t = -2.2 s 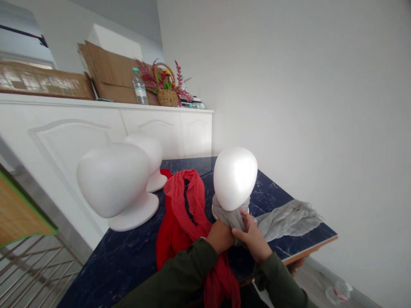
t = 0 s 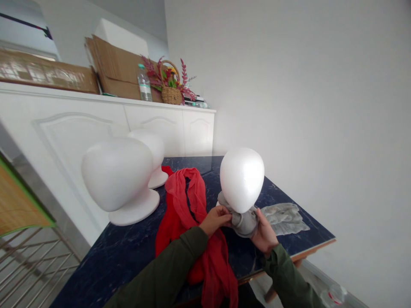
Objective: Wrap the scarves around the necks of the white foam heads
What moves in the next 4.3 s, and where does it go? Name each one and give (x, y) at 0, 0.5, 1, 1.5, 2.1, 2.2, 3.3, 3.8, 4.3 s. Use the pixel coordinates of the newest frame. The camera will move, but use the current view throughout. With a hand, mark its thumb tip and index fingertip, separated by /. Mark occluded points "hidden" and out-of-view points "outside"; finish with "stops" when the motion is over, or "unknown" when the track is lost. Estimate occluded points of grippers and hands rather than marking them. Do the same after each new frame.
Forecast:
white foam head: (242, 182) (243, 182) (242, 181) (242, 182) (243, 181) (243, 181) (237, 169) (255, 152) (252, 154)
gray scarf: (245, 222) (244, 222) (243, 217) (241, 217) (235, 216) (234, 216) (232, 206) (252, 179) (251, 179)
left hand: (233, 216)/(229, 215) (236, 218)/(238, 219) (223, 201)/(230, 203) (220, 205)/(218, 195) (215, 203)/(215, 194) (213, 201)/(214, 193) (222, 207)/(221, 198) (221, 210)/(219, 202) (219, 209)/(219, 204)
right hand: (256, 209)/(244, 209) (242, 229)/(237, 217) (259, 214)/(259, 212) stops

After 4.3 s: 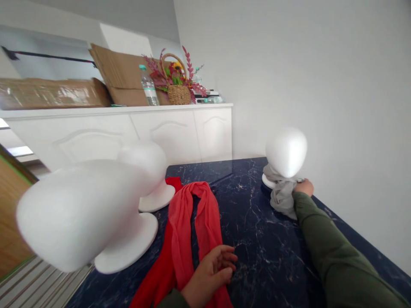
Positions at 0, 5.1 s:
gray scarf: (284, 194) (302, 215)

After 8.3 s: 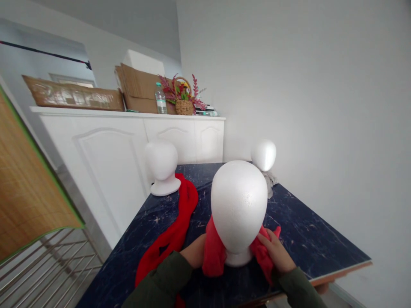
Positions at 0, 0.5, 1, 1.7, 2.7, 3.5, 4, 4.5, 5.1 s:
white foam head: (239, 208) (239, 208) (239, 208) (232, 205) (224, 201) (277, 175) (285, 170) (287, 172) (288, 171)
coral pink scarf: (215, 252) (221, 258) (221, 258) (220, 251) (217, 244) (271, 208) (270, 190) (271, 190) (273, 192)
red scarf: (178, 229) (178, 229) (178, 229) (178, 229) (178, 229) (178, 229) (178, 229) (178, 229) (224, 226)
left hand: (226, 247)/(233, 239) (227, 246)/(234, 229) (230, 251)/(238, 231) (228, 242)/(235, 227) (201, 213)/(207, 214) (213, 222)/(218, 217) (215, 224)/(219, 220) (203, 217)/(201, 207) (222, 240)/(221, 240)
right hand: (258, 234)/(256, 229) (236, 248)/(242, 233) (229, 253)/(227, 246) (215, 274)/(228, 242) (238, 249)/(242, 231) (286, 203)/(287, 201) (283, 194)/(291, 197) (277, 200)/(296, 197) (220, 215)/(208, 231)

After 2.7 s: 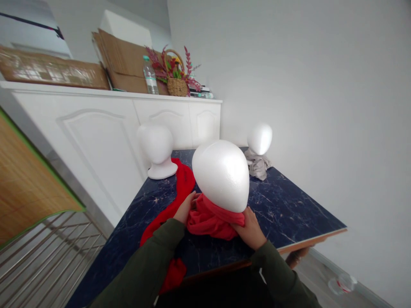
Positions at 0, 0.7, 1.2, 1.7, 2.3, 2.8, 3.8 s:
white foam head: (220, 181) (270, 159) (278, 154) stops
coral pink scarf: (213, 219) (264, 188) (264, 173) stops
red scarf: (172, 210) (172, 210) (172, 210) (172, 210) (210, 202) (230, 201) (225, 197)
left hand: (197, 193)/(203, 193) (209, 200)/(214, 196) (211, 201)/(214, 199) (200, 195)/(197, 187) (218, 215)/(216, 216) (163, 181)/(150, 179) (166, 169)/(149, 167)
right hand: (232, 222)/(236, 207) (277, 184)/(278, 182) (275, 176)/(282, 179) (270, 182)/(287, 178) (215, 194)/(205, 208) (245, 183)/(244, 184) (234, 181)/(233, 186)

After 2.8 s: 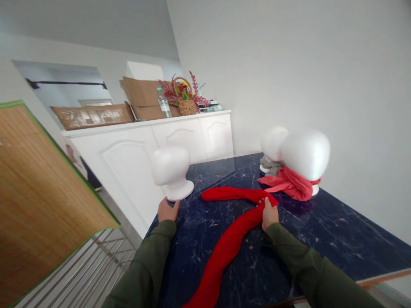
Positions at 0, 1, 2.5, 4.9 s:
white foam head: (172, 169) (170, 170) (214, 203) (214, 203)
red scarf: (247, 221) (241, 218) hidden (252, 242)
left hand: (178, 200)/(167, 198) (181, 186)/(166, 185) (225, 237)/(203, 228) (164, 261)/(175, 255)
right hand: (264, 197)/(263, 198) (250, 196)/(249, 201) unknown

